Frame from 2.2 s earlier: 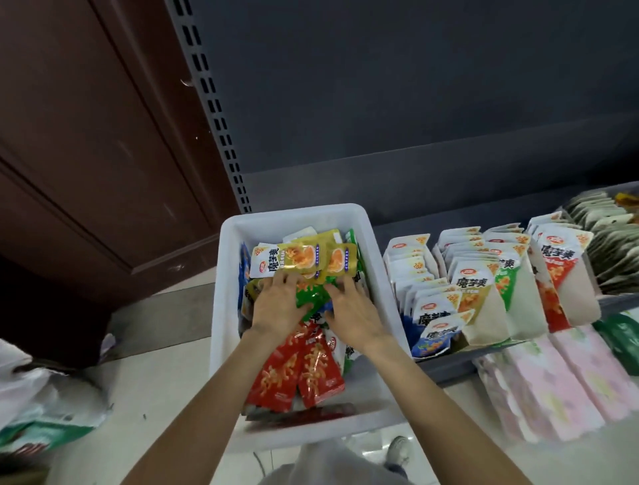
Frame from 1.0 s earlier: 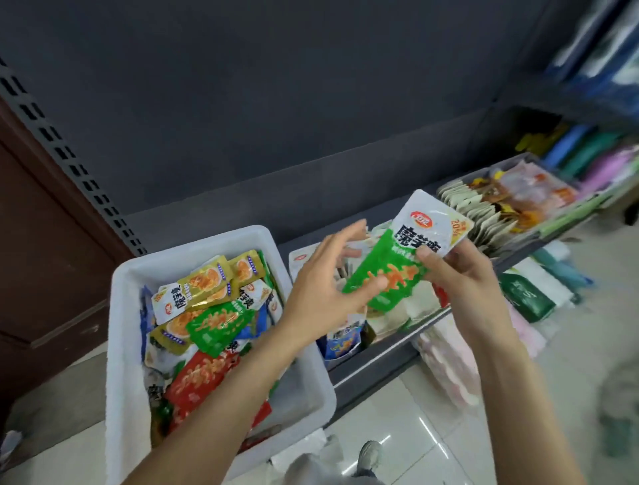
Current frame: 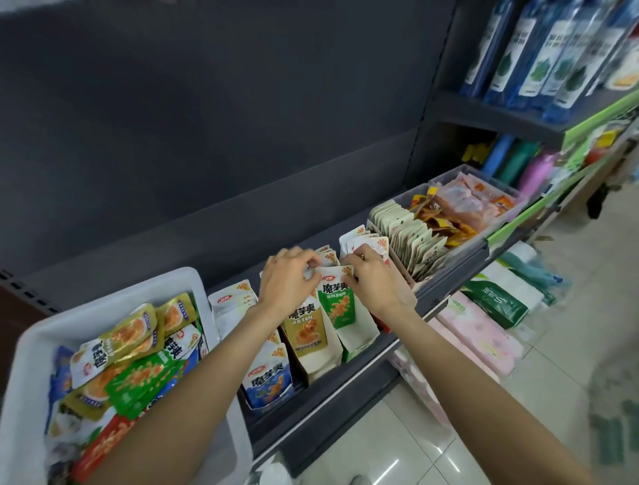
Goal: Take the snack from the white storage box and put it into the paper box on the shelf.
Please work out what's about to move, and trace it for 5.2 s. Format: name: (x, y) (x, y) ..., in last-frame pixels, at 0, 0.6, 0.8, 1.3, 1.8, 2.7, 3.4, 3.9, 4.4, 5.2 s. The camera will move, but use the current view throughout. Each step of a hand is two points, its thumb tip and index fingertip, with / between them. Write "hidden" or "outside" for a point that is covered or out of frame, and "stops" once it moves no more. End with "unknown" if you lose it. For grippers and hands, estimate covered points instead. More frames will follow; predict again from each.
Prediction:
green snack packet: (152, 372) (152, 372) (152, 372) (159, 370) (113, 378) (407, 273) (337, 297) (334, 295) (325, 292) (325, 292)
left hand: (321, 268)/(321, 261) (148, 340)/(153, 332) (139, 409)/(135, 377) (155, 393)/(134, 361) (96, 422)/(74, 370) (348, 327)/(353, 304) (348, 342)/(345, 328) (348, 339)/(347, 323) (115, 392)/(107, 380) (151, 408)/(130, 367)
right hand: (347, 273)/(344, 260) (220, 331)/(211, 325) (165, 389)/(156, 378) (174, 385)/(166, 349) (145, 359)/(159, 339) (427, 256)/(431, 249) (345, 278)/(338, 274) (349, 278)/(342, 259) (154, 387)/(139, 372) (146, 390)/(152, 347)

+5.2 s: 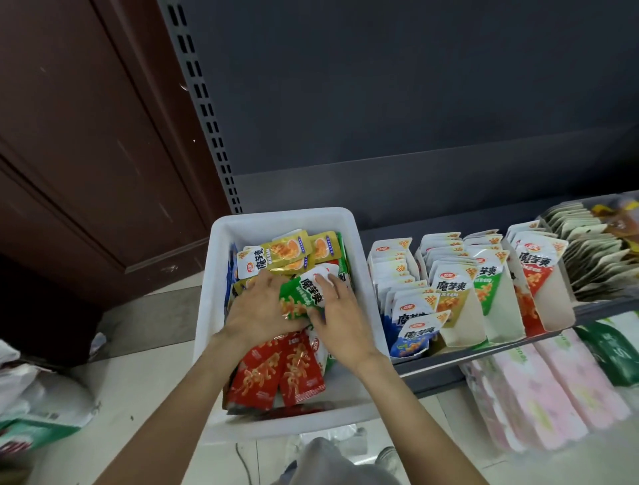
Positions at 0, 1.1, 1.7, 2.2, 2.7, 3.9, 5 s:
green snack packet: (308, 290) (503, 291) (490, 288) (490, 279) stops
blue snack packet: (319, 302) (319, 302) (319, 302) (319, 302) (297, 297) (413, 334) (416, 343)
left hand: (308, 319)/(290, 278) (501, 336)/(502, 311) (493, 331)/(496, 314) (336, 275)/(337, 262) (281, 306)/(277, 300) (405, 326)/(400, 318) (380, 313)/(376, 311)
right hand: (311, 303)/(318, 269) (527, 278)/(522, 265) (507, 272)/(520, 245) (391, 304)/(380, 294) (298, 311)/(313, 277) (422, 334)/(433, 338) (448, 311)/(469, 302)

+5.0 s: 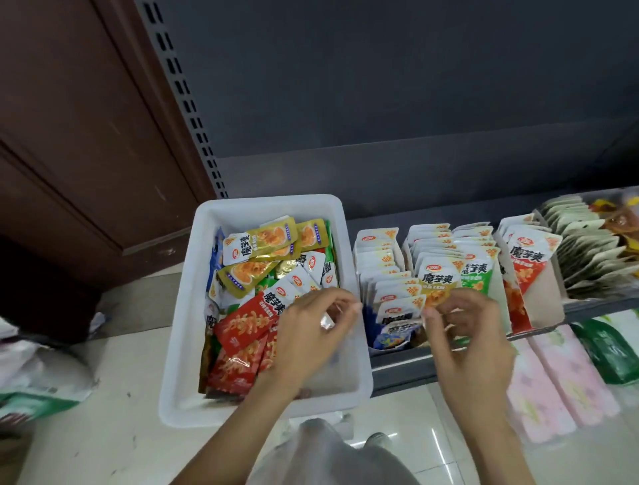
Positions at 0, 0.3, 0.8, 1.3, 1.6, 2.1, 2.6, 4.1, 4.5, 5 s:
red snack packet: (262, 311) (270, 301) (271, 292) (546, 301) outside (525, 268) (538, 270) (532, 262) stops
red snack packet: (270, 350) (270, 350) (270, 350) (270, 350) (270, 350) (270, 350) (270, 350) (280, 347) (278, 346) (396, 330)
left hand: (356, 304)/(354, 302) (267, 312)/(254, 283) (269, 292)/(267, 279) (526, 301)/(526, 283) (563, 290)/(568, 264) (525, 294)/(527, 264) (573, 283)/(567, 277) (264, 341)/(257, 273) (254, 309)/(244, 259) (371, 338)/(378, 318)
right hand: (424, 305)/(446, 296) (281, 307)/(279, 285) (275, 310)/(288, 258) (587, 308)/(594, 296) outside (562, 255)/(550, 244) (579, 251)/(569, 241) (284, 340)/(288, 302) (273, 320)/(291, 288) (436, 337)/(456, 338)

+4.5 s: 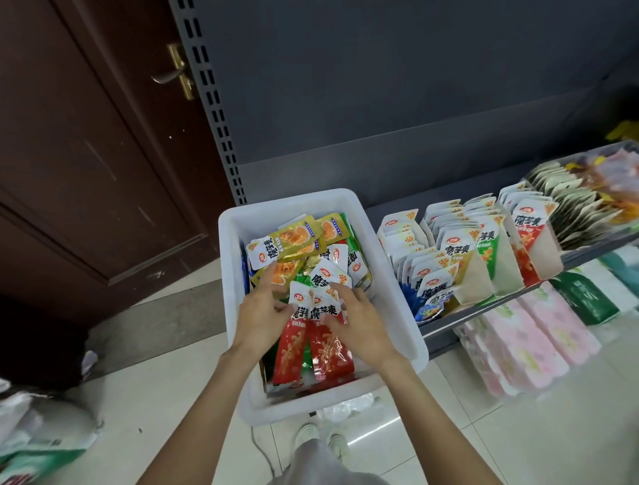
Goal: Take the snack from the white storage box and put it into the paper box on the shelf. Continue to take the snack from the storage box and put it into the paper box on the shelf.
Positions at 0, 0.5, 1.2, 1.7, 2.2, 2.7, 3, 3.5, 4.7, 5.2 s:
red snack packet: (327, 335) (455, 292) outside (540, 232) (545, 233) (539, 231) stops
yellow snack packet: (283, 242) (283, 242) (283, 242) (283, 242) (283, 242) (283, 242) (283, 242) (292, 242) (493, 241) (461, 254)
left hand: (299, 304)/(280, 259) (435, 303)/(436, 286) (555, 265)/(552, 241) (536, 258)/(532, 240) (532, 254)/(534, 237) (470, 250)/(456, 245) (290, 283)/(282, 260) (290, 259)/(295, 232) (503, 218)/(505, 207) (465, 226)/(473, 215)
right hand: (320, 311)/(329, 279) (494, 291)/(512, 288) outside (559, 221)/(555, 215) (565, 223)/(570, 201) (529, 257)/(516, 243) (390, 266)/(374, 259) (314, 243)/(315, 233) (501, 261)/(507, 256) (471, 247)/(475, 236)

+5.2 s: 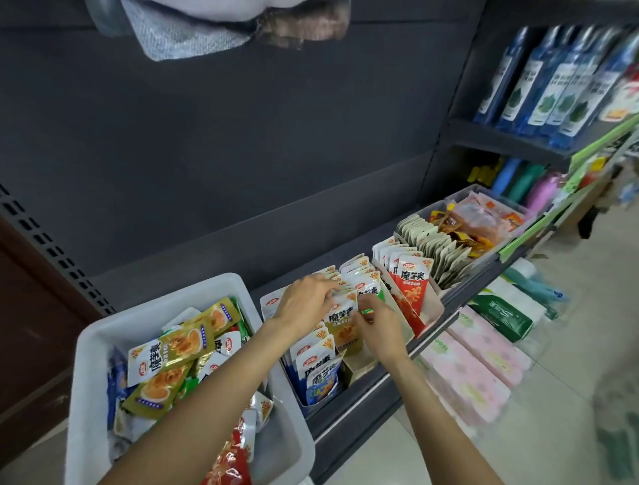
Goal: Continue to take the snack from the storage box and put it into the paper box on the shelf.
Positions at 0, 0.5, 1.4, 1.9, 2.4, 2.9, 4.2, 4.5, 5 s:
yellow snack packet: (170, 351) (170, 351) (198, 308) (315, 298) (354, 315) (342, 339) (342, 339) (342, 339) hidden
yellow snack packet: (217, 319) (217, 319) (217, 319) (217, 319) (217, 319) (217, 319) (196, 314) (351, 292) (353, 335)
left hand: (336, 294)/(343, 280) (201, 327)/(199, 312) (172, 324)/(174, 317) (308, 299)/(307, 289) (343, 362)/(340, 315) (305, 332)/(303, 313) (181, 332)/(177, 316) (330, 297)/(331, 280) (338, 307)/(342, 306)
right hand: (352, 310)/(355, 297) (268, 310)/(255, 300) (230, 334)/(230, 328) (329, 288)/(330, 268) (370, 298)/(365, 303) (356, 285)/(350, 279) (199, 350)/(199, 331) (351, 301)/(362, 278) (361, 334)/(367, 327)

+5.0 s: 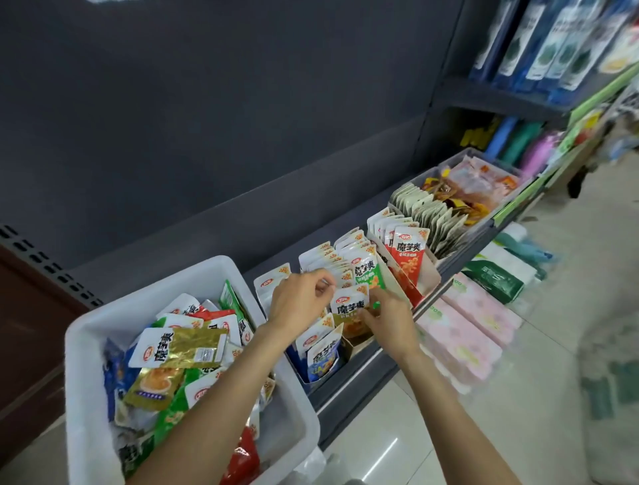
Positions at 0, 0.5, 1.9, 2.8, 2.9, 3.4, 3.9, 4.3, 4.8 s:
yellow snack packet: (180, 349) (180, 349) (153, 343) (364, 283) (356, 287) (346, 308) stops
yellow snack packet: (157, 383) (157, 383) (157, 383) (157, 383) (157, 383) (157, 383) (157, 383) (148, 360) (123, 380)
left hand: (335, 285)/(338, 282) (327, 283)/(324, 281) (160, 356)/(156, 348) (349, 266)/(347, 258) (342, 269)/(340, 258) (331, 277)/(333, 272) (177, 354)/(158, 334) (186, 366)/(152, 343) (191, 358)/(186, 344)
right hand: (359, 309)/(365, 302) (346, 296)/(356, 289) (189, 335)/(179, 323) (377, 290)/(377, 286) (368, 293)/(365, 291) (359, 295)/(366, 283) (242, 321)/(233, 308) (216, 375)/(208, 350) (215, 326)/(218, 315)

